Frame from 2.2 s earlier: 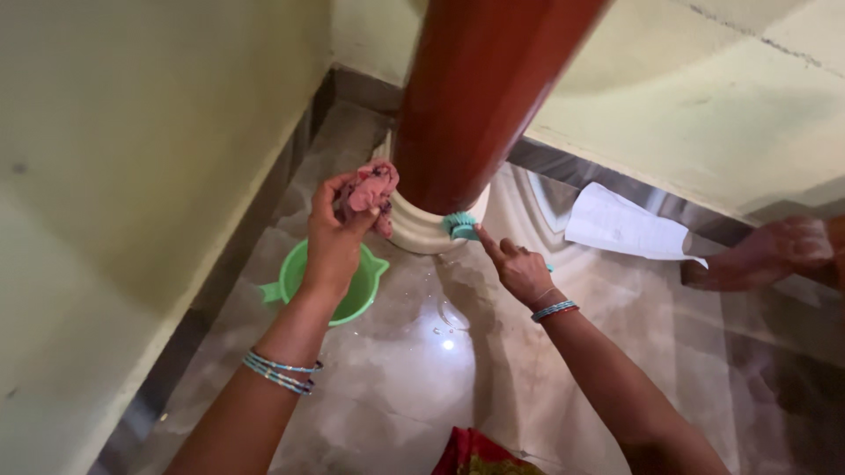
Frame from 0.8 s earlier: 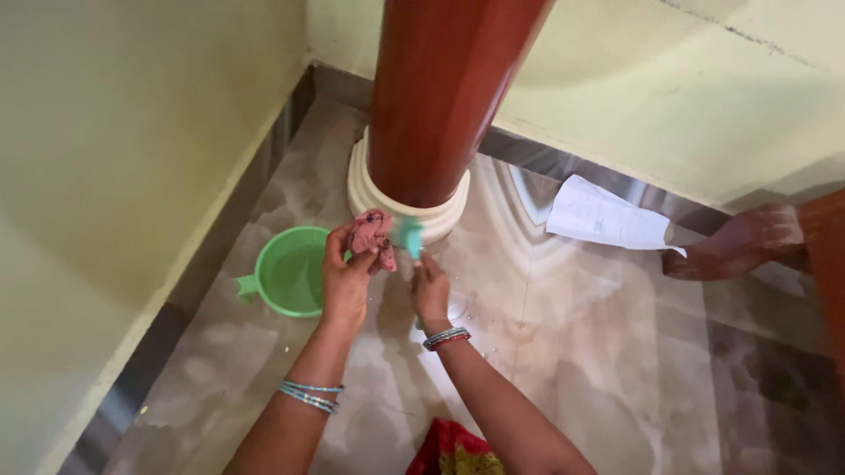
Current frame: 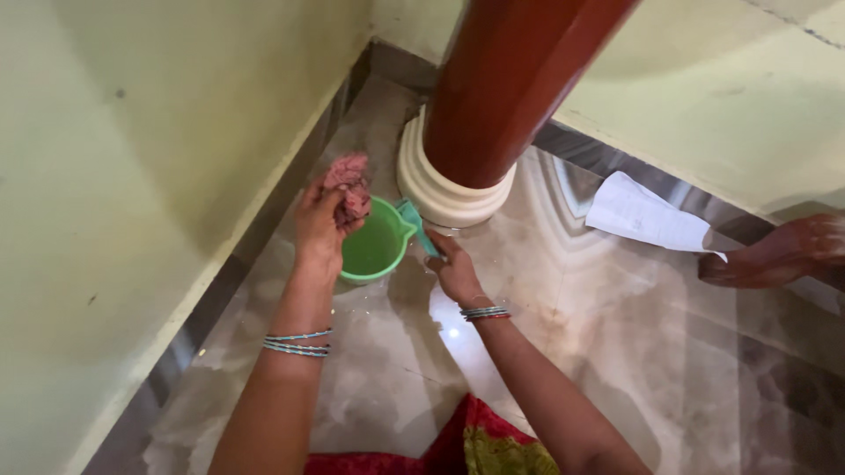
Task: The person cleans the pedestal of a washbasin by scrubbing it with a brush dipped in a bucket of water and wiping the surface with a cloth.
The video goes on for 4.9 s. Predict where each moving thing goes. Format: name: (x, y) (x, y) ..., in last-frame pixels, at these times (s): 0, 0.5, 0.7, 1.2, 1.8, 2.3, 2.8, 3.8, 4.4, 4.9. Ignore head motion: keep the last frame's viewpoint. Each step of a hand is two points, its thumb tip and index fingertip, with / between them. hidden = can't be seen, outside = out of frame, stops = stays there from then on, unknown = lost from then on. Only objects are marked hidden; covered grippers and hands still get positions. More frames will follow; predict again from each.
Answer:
pink cloth: (349, 186) (367, 236) (370, 247) (373, 251) (370, 211) (357, 237) (365, 227) (365, 223) (375, 251) (367, 228)
teal scrub brush: (421, 234) (410, 240) stops
left hand: (340, 189)/(337, 172) (353, 222)/(355, 205) (355, 229)/(359, 227) (357, 235)/(359, 238) (341, 186)/(340, 191) (343, 231)/(346, 231) (355, 193)/(371, 193) (356, 209)/(358, 199) (376, 213)/(377, 213) (353, 185)/(372, 201)
right hand: (428, 261)/(428, 229) (406, 236)/(399, 210) (376, 241)/(371, 230) (375, 243)/(377, 235) (386, 202)/(393, 187) (352, 253)/(353, 240) (364, 216)/(367, 214) (375, 219)/(375, 185) (348, 261)/(347, 237) (361, 210)/(363, 201)

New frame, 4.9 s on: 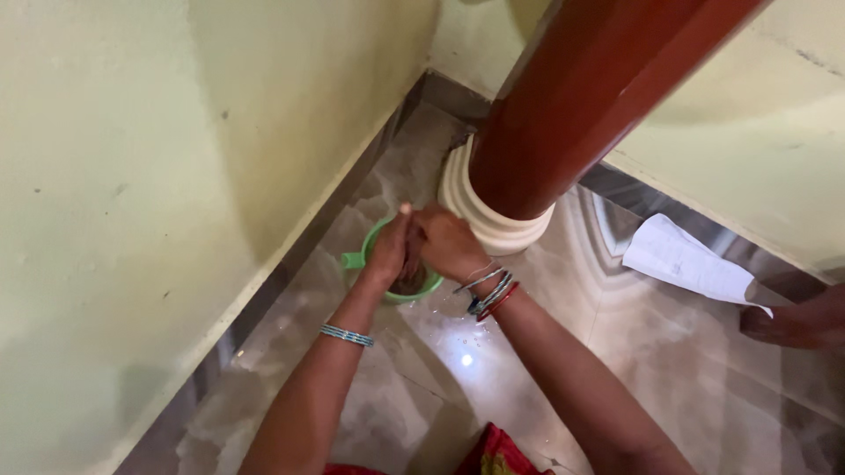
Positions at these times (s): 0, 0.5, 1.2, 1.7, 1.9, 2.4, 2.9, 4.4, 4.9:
pink cloth: (413, 253) (431, 200) (423, 220) (403, 227) (408, 224) (419, 222) (413, 235) (409, 247) (430, 251)
left hand: (403, 211)/(417, 227) (434, 228)/(430, 201) (398, 207)/(413, 183) (356, 193)/(374, 196) (367, 201)/(388, 204) (385, 228)/(400, 215) (396, 205)/(426, 211) (415, 245)/(416, 246) (425, 258)/(419, 222)
right hand: (412, 237)/(414, 228) (458, 166)/(465, 160) (443, 248)/(432, 225) (436, 235)/(436, 218) (440, 222)/(435, 212) (442, 201)/(442, 184) (413, 254)/(419, 213) (447, 260)/(421, 216) (429, 253)/(430, 232)

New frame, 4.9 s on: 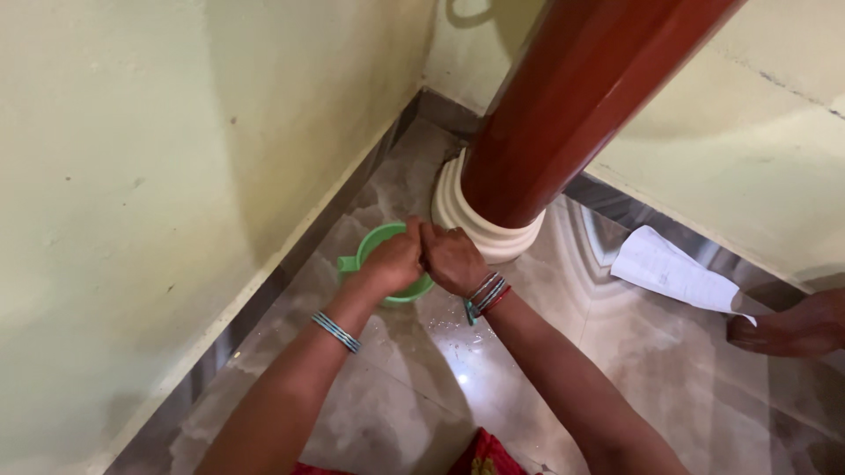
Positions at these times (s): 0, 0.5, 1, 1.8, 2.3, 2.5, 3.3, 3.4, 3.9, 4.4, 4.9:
pink cloth: (422, 253) (420, 255) (415, 270) (421, 256) (420, 261) (426, 262) (500, 211) (506, 208) (583, 198) (531, 250) (605, 219)
left hand: (418, 260)/(412, 227) (409, 257)/(415, 240) (420, 278)/(421, 276) (412, 251)/(410, 249) (411, 258)/(406, 253) (416, 255)/(413, 245) (458, 199)/(449, 214) (451, 197)/(444, 209) (525, 244)/(526, 219) (537, 207)/(535, 205) (597, 214)/(587, 163)
right hand: (421, 254)/(422, 235) (411, 271)/(412, 242) (422, 273)/(407, 243) (420, 260)/(419, 248) (418, 269)/(419, 259) (420, 273)/(422, 251) (543, 228)/(548, 214) (568, 214)/(568, 203) (629, 199)/(622, 170) (560, 225)/(559, 223) (647, 191)/(672, 172)

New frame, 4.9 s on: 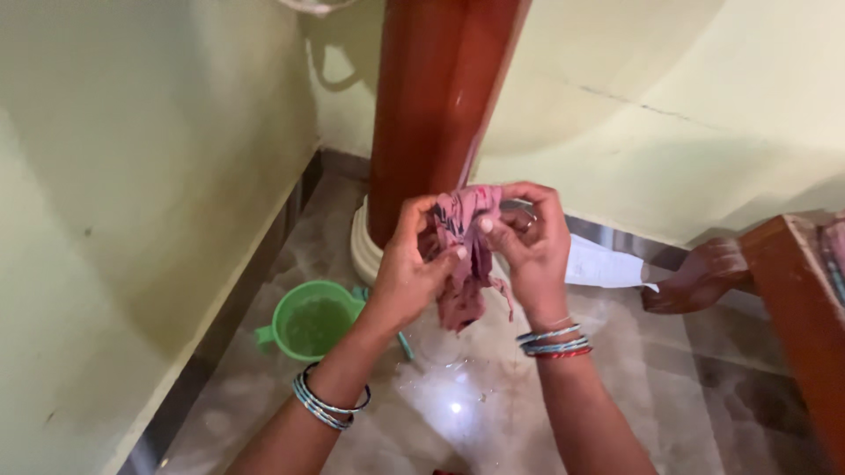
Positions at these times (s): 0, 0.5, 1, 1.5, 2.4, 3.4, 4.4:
pink cloth: (465, 251) (515, 175) outside (508, 30) outside (471, 134) (513, 69)
left hand: (459, 246)/(440, 203) (511, 198)/(509, 164) (517, 48)/outside (498, 17)/outside (471, 20)/outside (442, 41)/outside (454, 45)/outside
right hand: (489, 220)/(508, 198) (520, 210)/(540, 168) outside outside outside (491, 111)/(489, 96) (538, 52)/(530, 38)

